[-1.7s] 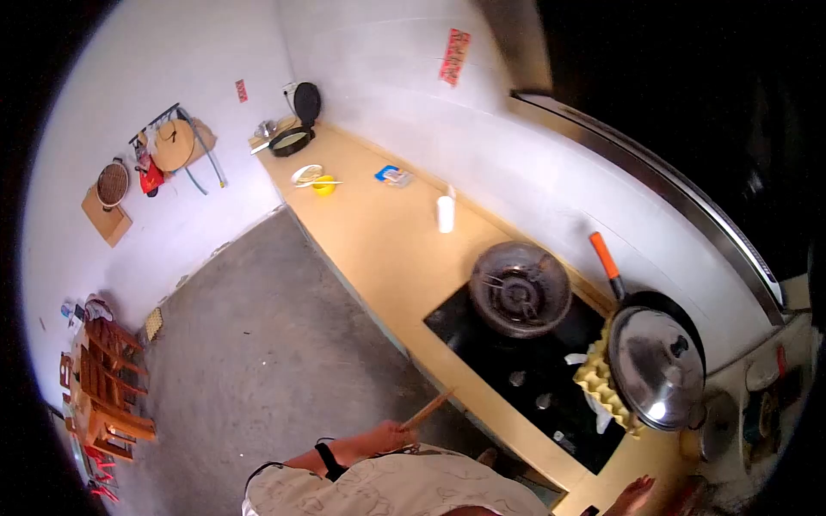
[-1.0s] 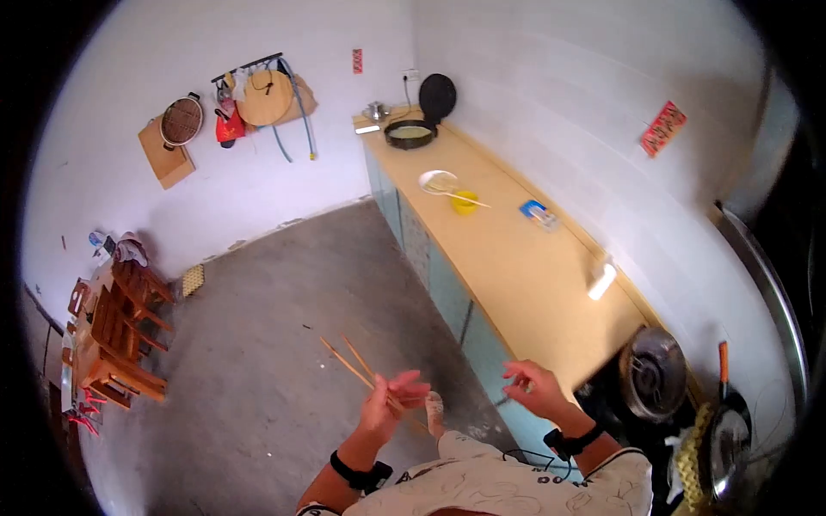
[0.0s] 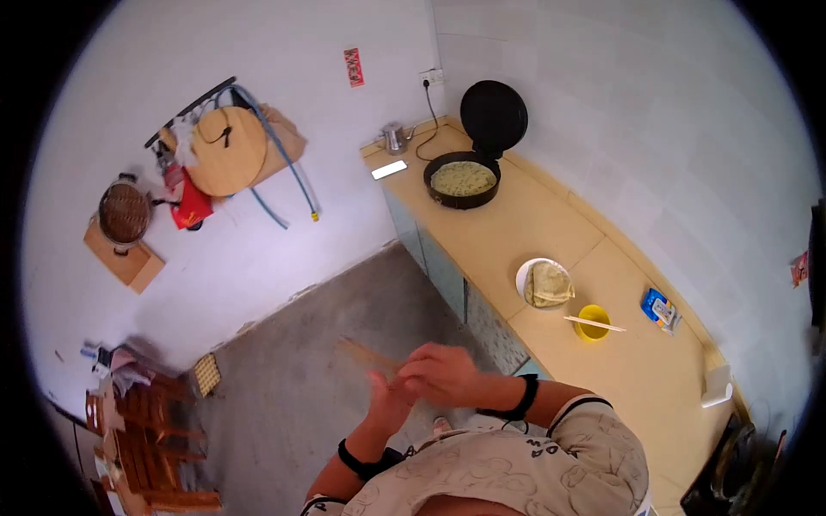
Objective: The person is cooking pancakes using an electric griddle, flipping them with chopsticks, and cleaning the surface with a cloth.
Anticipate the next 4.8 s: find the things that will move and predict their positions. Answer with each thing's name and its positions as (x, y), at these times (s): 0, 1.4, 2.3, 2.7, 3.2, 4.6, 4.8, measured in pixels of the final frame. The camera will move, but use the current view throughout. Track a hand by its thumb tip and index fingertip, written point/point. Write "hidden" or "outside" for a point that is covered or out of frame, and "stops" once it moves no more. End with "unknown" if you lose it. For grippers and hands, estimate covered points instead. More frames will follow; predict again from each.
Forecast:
pair of brown wooden chopsticks: (379, 361) (457, 166) (452, 176) (461, 168) (453, 150) (457, 168) (458, 169)
left hand: (369, 366)/(423, 354) (393, 177)/(397, 185) (410, 174)/(413, 182) stops
right hand: (414, 382)/(408, 374) (463, 164)/(465, 165) (447, 184)/(449, 180) (460, 173)/(461, 170) (448, 158)/(448, 154) (451, 176)/(453, 170) (452, 178)/(454, 172)

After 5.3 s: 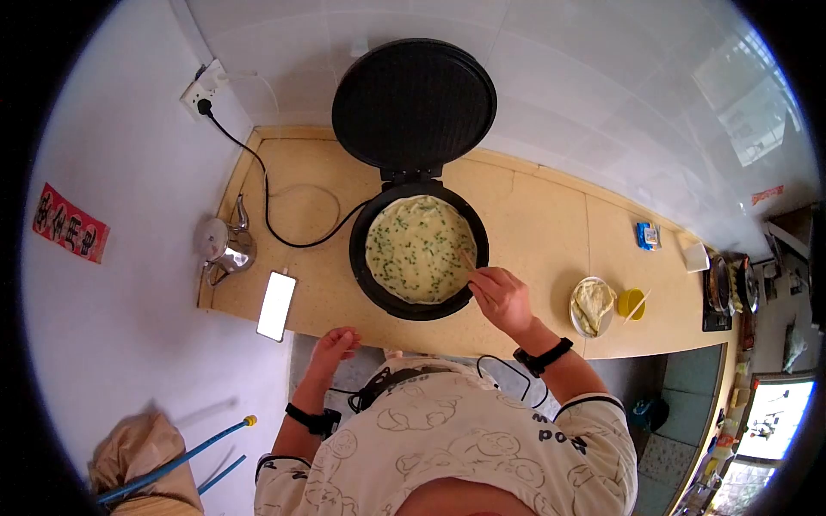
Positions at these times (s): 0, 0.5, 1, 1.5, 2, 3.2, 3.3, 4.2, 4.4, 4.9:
pair of brown wooden chopsticks: (471, 264) (401, 251) (423, 280) (469, 269) (417, 245) (457, 263) (453, 254) (423, 301) (467, 289) (445, 251)
right hand: (476, 282)/(472, 273) (412, 282)/(399, 272) (438, 317)/(428, 307) (475, 291)/(473, 284) (429, 275)/(423, 265) (461, 291)/(455, 281) (459, 283)/(451, 272) (447, 328)/(439, 323) (472, 304)/(467, 297) (451, 278)/(444, 268)

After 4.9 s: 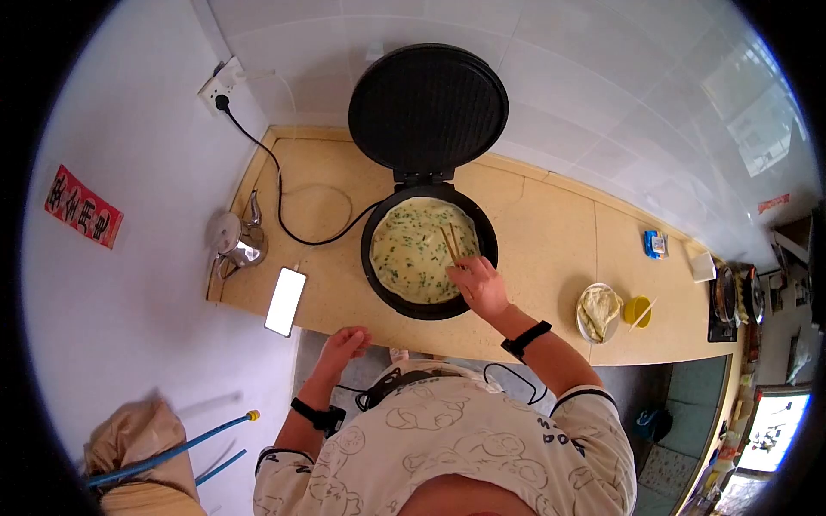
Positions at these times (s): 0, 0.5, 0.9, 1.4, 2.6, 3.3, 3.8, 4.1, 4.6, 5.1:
pair of brown wooden chopsticks: (454, 252) (418, 279) (462, 298) (471, 269) (533, 263) (596, 303) (605, 288) (590, 312) stops
left hand: (360, 329)/(365, 328) (361, 329)/(366, 328) (364, 325)/(369, 326) (367, 321)/(372, 322) (371, 321)/(375, 321) (374, 319)/(376, 318) (374, 321)/(377, 321) (369, 323)/(375, 323) (346, 350)/(351, 350) (348, 344)/(353, 343)
right hand: (460, 278)/(453, 268) (435, 315)/(428, 307) (473, 327)/(469, 320) (482, 293)/(480, 285) (543, 299)/(545, 290) (580, 317)/(587, 307) (582, 302)/(587, 278) (572, 154)/(568, 142) (475, 46)/(464, 51) (458, 66)/(457, 71)

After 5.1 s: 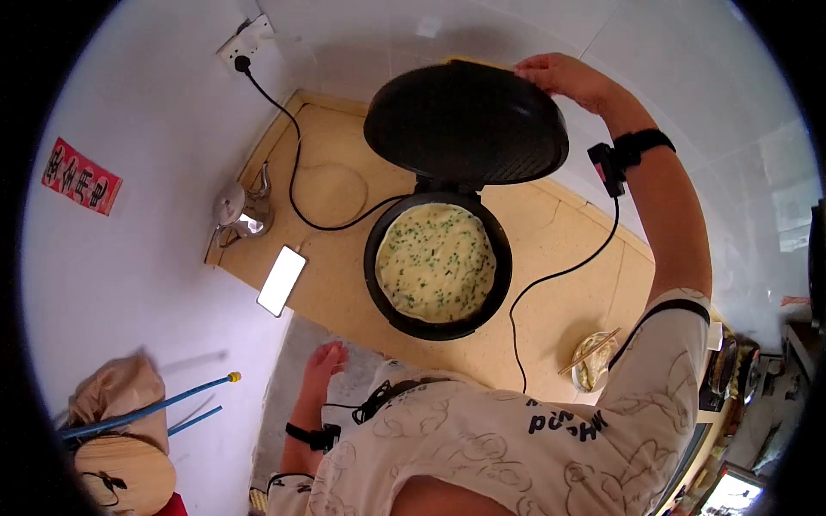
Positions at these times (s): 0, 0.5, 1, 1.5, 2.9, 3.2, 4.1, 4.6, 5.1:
black electric griddle lid: (465, 124) (442, 262) (466, 263) (443, 274) stops
left hand: (334, 344)/(341, 342) (344, 325)/(351, 323) (366, 332)/(365, 319) (391, 359)/(393, 346) (579, 497)/(578, 495) (594, 509)/(589, 507) outside outside outside
right hand: (515, 73)/(513, 76) (471, 314)/(473, 301) (461, 336)/(466, 316) (565, 443)/(574, 438) outside outside outside outside outside

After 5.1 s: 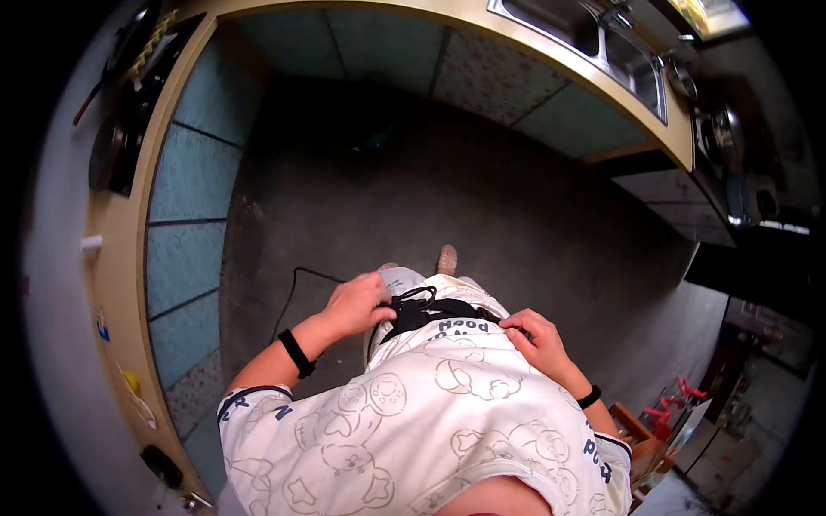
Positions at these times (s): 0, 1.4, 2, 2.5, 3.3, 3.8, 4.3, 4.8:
left hand: (390, 316)/(386, 301) (410, 302)/(406, 312) (326, 332)/(322, 324) (390, 328)/(391, 310) unknown
right hand: (509, 330)/(506, 323) (505, 278)/(497, 274) (379, 321)/(377, 314) (397, 323)/(394, 315) (544, 275)/(536, 270) (587, 239)/(578, 235) (625, 272)/(618, 269) (741, 388)/(743, 388)

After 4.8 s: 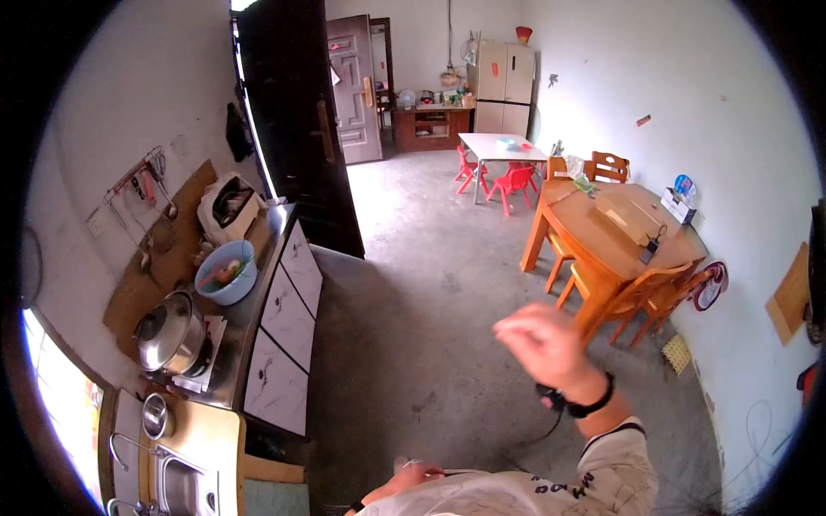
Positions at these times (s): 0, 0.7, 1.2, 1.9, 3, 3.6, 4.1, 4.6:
left hand: (440, 474)/(440, 470) (420, 385)/(420, 387) (415, 380)/(417, 382) (417, 378)/(419, 381) (389, 292)/(388, 298) (338, 329)/(337, 333) (386, 193)/(385, 199) (392, 163)/(394, 167)
right hand: (502, 340)/(500, 333) (460, 184)/(469, 150) (437, 335)/(418, 295) (430, 299)/(430, 255) (452, 184)/(455, 164) (488, 204)/(490, 207) (483, 174)/(484, 176) (453, 127)/(453, 128)

